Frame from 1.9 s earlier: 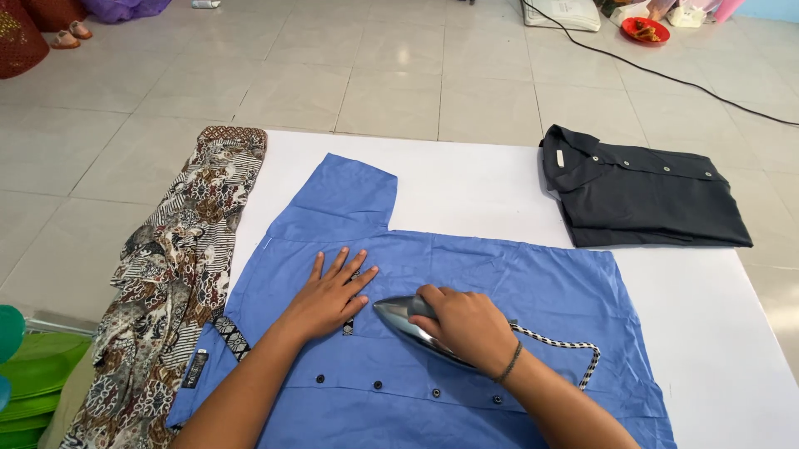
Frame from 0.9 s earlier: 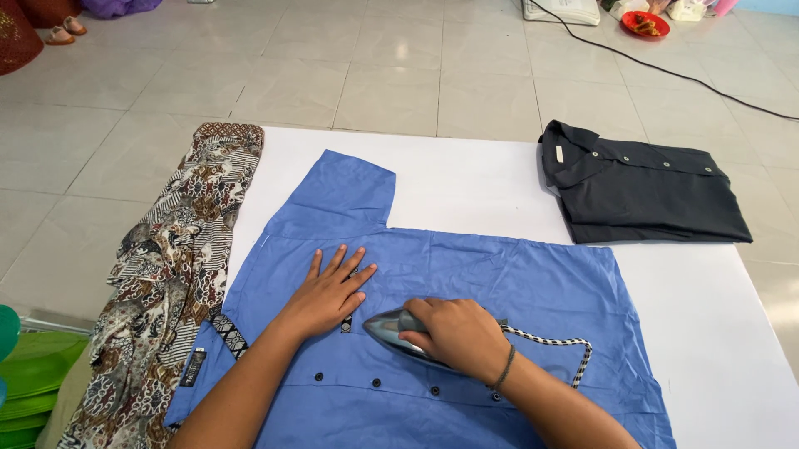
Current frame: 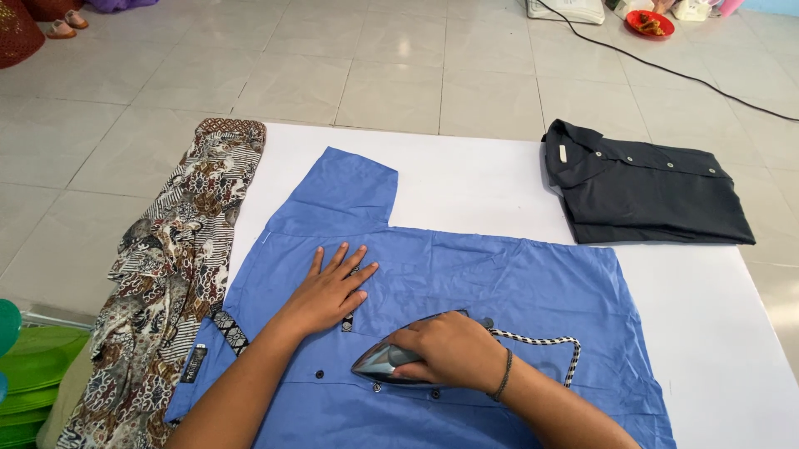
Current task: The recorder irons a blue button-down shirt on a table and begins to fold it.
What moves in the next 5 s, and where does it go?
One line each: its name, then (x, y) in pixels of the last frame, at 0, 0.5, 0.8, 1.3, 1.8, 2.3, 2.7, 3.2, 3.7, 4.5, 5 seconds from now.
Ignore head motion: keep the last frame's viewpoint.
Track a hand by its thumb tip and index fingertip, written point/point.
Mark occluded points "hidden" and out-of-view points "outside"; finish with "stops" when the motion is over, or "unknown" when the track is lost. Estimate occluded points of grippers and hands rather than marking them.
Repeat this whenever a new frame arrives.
grey clothes iron with braided cord: (418, 358) (416, 356) (417, 357) (418, 356) (438, 354) (467, 350) (470, 355) (468, 337) (478, 330) (454, 338) (453, 346)
right hand: (393, 377)/(391, 346) (391, 374)/(389, 340) (390, 377)/(386, 343) (395, 374)/(395, 342) (416, 363)/(417, 334) (448, 356)/(447, 330) (474, 364)/(468, 339) (474, 345)/(473, 325) (492, 337)/(487, 318) (443, 347)/(438, 314) (429, 344)/(433, 317)

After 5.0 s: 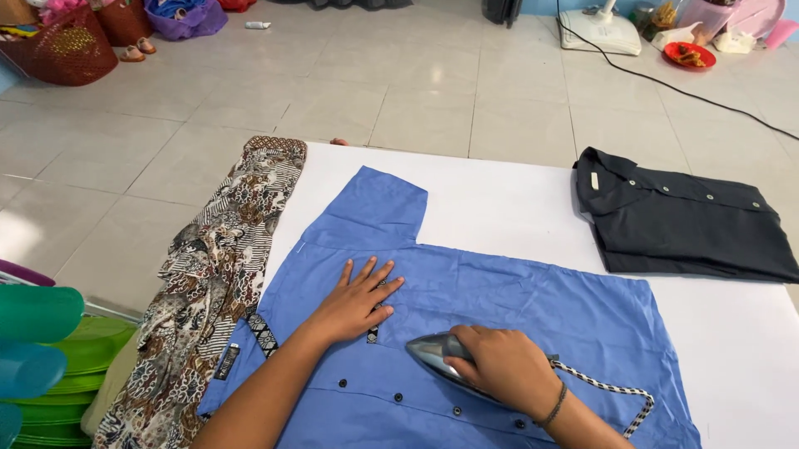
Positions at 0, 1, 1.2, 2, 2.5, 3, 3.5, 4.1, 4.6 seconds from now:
grey clothes iron with braided cord: (472, 365) (537, 316) (516, 310) (431, 305) (506, 302) (571, 316) (597, 321) (467, 354) (457, 365)
left hand: (392, 311)/(400, 280) (388, 301)/(395, 270) (373, 281)/(375, 253) (377, 290)/(374, 258) stops
right hand: (448, 361)/(453, 335) (519, 287)/(538, 286) (498, 296)/(512, 278) (407, 280)/(427, 273) (490, 271)/(512, 271) (557, 284)/(579, 287) (583, 290)/(599, 288) (452, 357)/(447, 327) (442, 369)/(440, 343)

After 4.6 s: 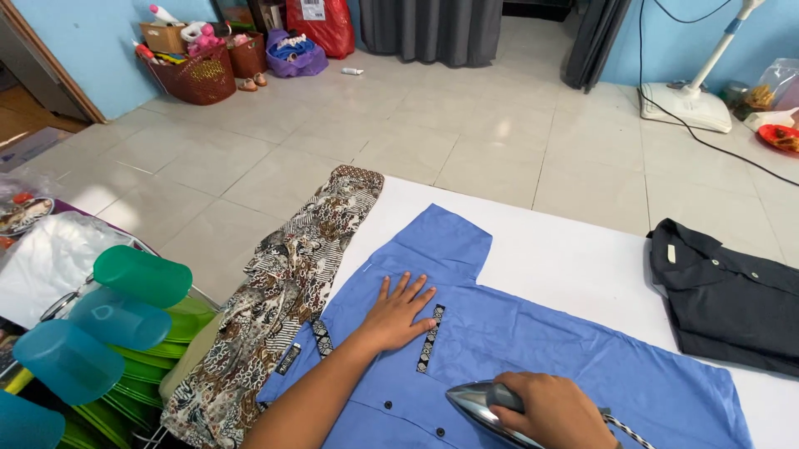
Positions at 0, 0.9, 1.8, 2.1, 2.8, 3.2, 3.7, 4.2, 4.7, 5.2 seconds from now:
grey clothes iron with braided cord: (512, 413) (571, 417) (617, 402) (504, 391) (431, 363) (427, 359) (432, 351) (426, 366) (427, 362) (439, 348)
left hand: (436, 324)/(433, 289) (438, 324)/(435, 289) (439, 321)/(437, 287) (434, 315)/(437, 288) (406, 281)/(427, 273) (402, 278)/(424, 273) (397, 272)/(422, 271) (404, 280)/(426, 275) (406, 280)/(427, 276) (402, 273)/(423, 272)
right hand: (496, 413)/(495, 386) (559, 411)/(561, 394) (597, 393)/(602, 371) (487, 395)/(486, 366) (406, 365)/(423, 351) (400, 356)/(417, 344) (403, 343)/(422, 334) (405, 363)/(419, 347) (405, 363)/(420, 347) (412, 344)/(431, 334)

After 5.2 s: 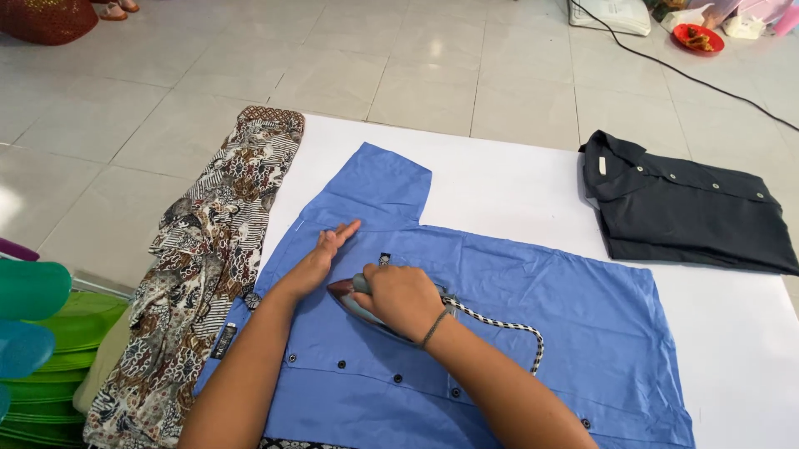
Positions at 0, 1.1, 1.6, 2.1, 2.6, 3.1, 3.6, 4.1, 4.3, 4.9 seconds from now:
grey clothes iron with braided cord: (381, 303) (437, 324) (472, 338) (488, 333) (481, 342) (498, 335) (523, 350) (554, 330) (578, 336) (478, 287)
left hand: (332, 229)/(358, 225) (352, 251)/(363, 234) (376, 281)/(372, 241) (381, 289)/(370, 239) (381, 289)/(371, 240) (382, 290)/(370, 241) (382, 290)/(371, 241) (383, 290)/(372, 241) (384, 290)/(372, 242) (311, 224)/(318, 206)
right hand: (352, 304)/(371, 290) (410, 320)/(431, 306) (453, 334)/(455, 311) (462, 336)/(463, 312) (459, 349)/(457, 325) (477, 338)/(479, 317) (502, 346)/(502, 322) (534, 322)/(537, 305) (562, 320)/(567, 306) (464, 282)/(469, 262)

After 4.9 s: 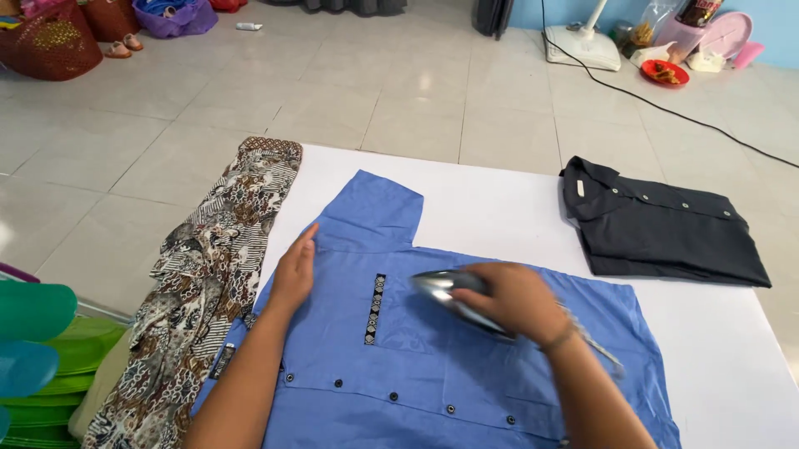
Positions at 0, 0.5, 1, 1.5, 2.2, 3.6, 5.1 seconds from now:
grey clothes iron with braided cord: (472, 301) (350, 280) (367, 257) (383, 264) (404, 266) (478, 304) (587, 314)
left hand: (310, 242)/(316, 225) (248, 235)/(286, 220) (309, 246)/(312, 228) (334, 259)/(328, 234) stops
right hand: (457, 295)/(462, 276) (327, 273)/(333, 256) (343, 231)/(360, 227) (360, 245)/(377, 242) (385, 249)/(401, 242) (459, 284)/(475, 280) (577, 285)/(589, 282)

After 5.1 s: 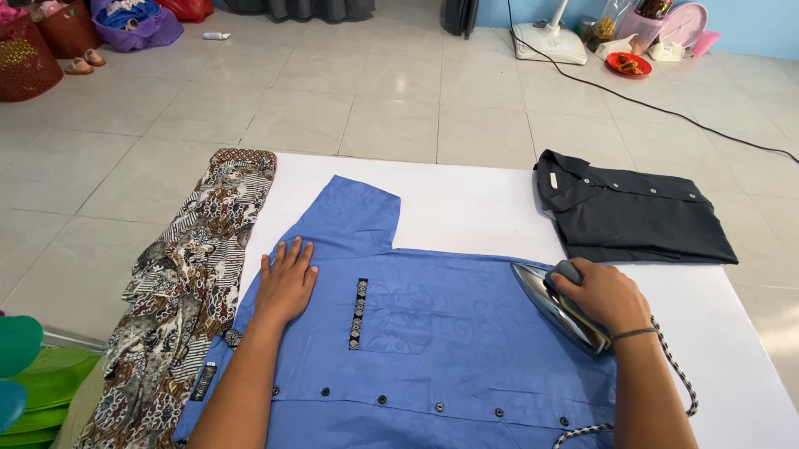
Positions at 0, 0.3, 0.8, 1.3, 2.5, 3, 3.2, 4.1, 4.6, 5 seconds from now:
grey clothes iron with braided cord: (566, 306) (574, 305) (754, 342) (732, 346) stops
blue button-down shirt: (421, 342) (421, 342) (421, 342) (428, 350) (431, 351) (435, 319) (437, 258) (427, 256) (423, 321) (429, 327)
left hand: (314, 267)/(308, 244) (315, 268)/(308, 243) (313, 270)/(307, 247) (301, 310)/(305, 289) (288, 323)/(289, 311) (244, 227)/(248, 227) (248, 163)/(253, 160) (256, 305)/(265, 293) (236, 390)/(252, 371) (344, 351)/(344, 320)
right hand: (555, 278)/(566, 274) (574, 281)/(583, 273) outside/(782, 370) (727, 388)/(720, 384) (613, 344)/(611, 339) (659, 280)/(655, 277) (649, 216)/(651, 216) (596, 325)/(595, 317) (620, 416)/(615, 401) (582, 330)/(583, 315)

